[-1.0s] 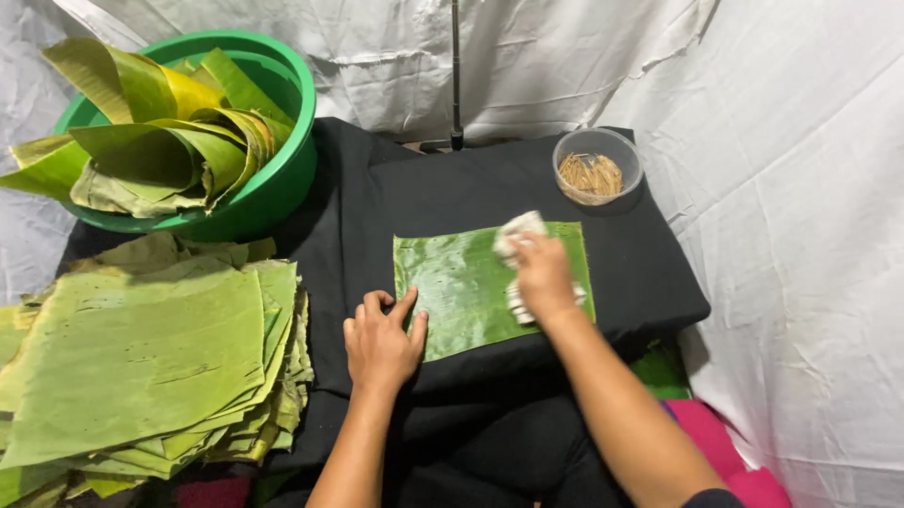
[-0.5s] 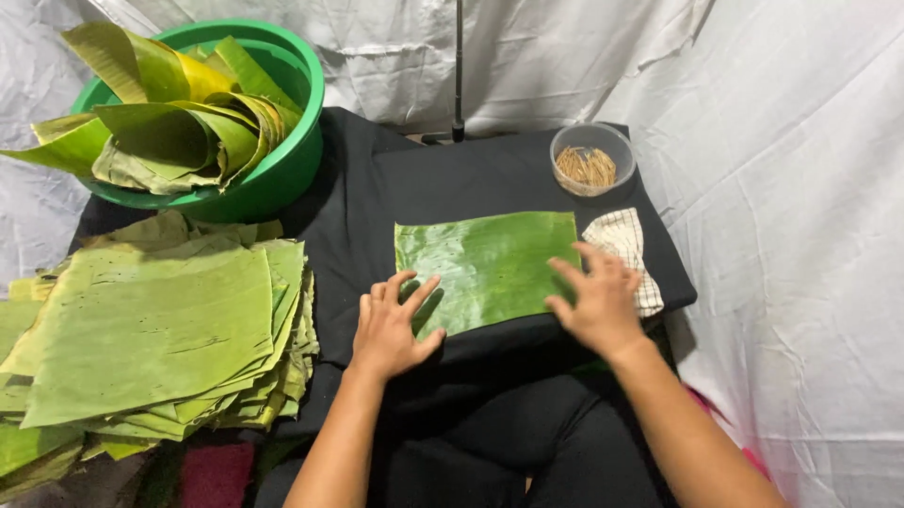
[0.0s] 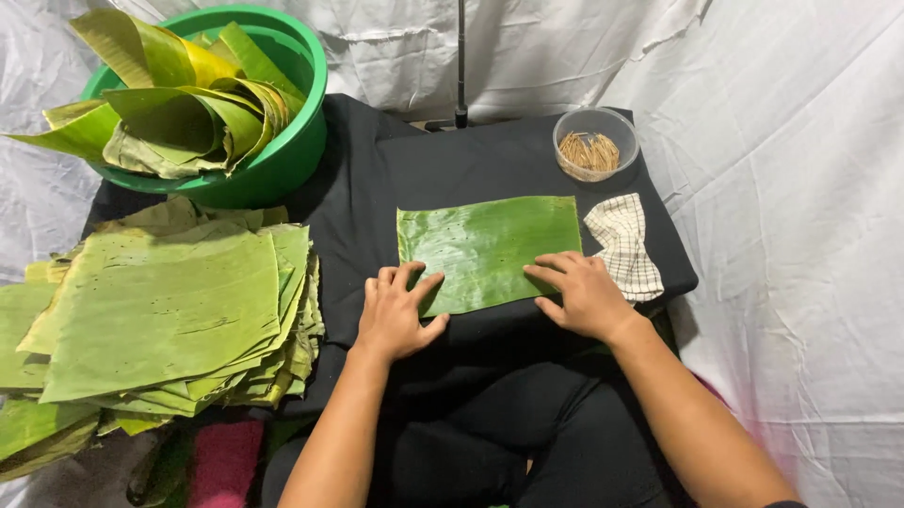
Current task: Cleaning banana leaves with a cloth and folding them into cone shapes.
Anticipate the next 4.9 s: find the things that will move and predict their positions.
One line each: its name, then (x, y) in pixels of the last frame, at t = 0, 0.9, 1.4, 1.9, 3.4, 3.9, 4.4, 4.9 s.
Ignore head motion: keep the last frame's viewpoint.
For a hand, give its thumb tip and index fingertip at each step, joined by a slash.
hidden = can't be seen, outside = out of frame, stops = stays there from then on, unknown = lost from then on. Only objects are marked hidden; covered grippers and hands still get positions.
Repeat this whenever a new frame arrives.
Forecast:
rectangular green banana leaf: (489, 254) (493, 245) (486, 245) (484, 247) (510, 312) (486, 254) (499, 245) (509, 253)
left hand: (446, 320)/(440, 278) (404, 262)/(416, 256) (404, 242)/(386, 219) (399, 260)/(405, 252) (473, 373)/(476, 334) (480, 361)/(494, 290) (489, 347)/(495, 281) (477, 315)/(498, 290)
right hand: (539, 301)/(529, 271) (598, 264)/(572, 240) (546, 217)/(557, 209) (550, 228)/(558, 217) (511, 246)/(503, 256) (564, 225)/(571, 200) (499, 321)/(526, 270) (505, 301)/(514, 260)

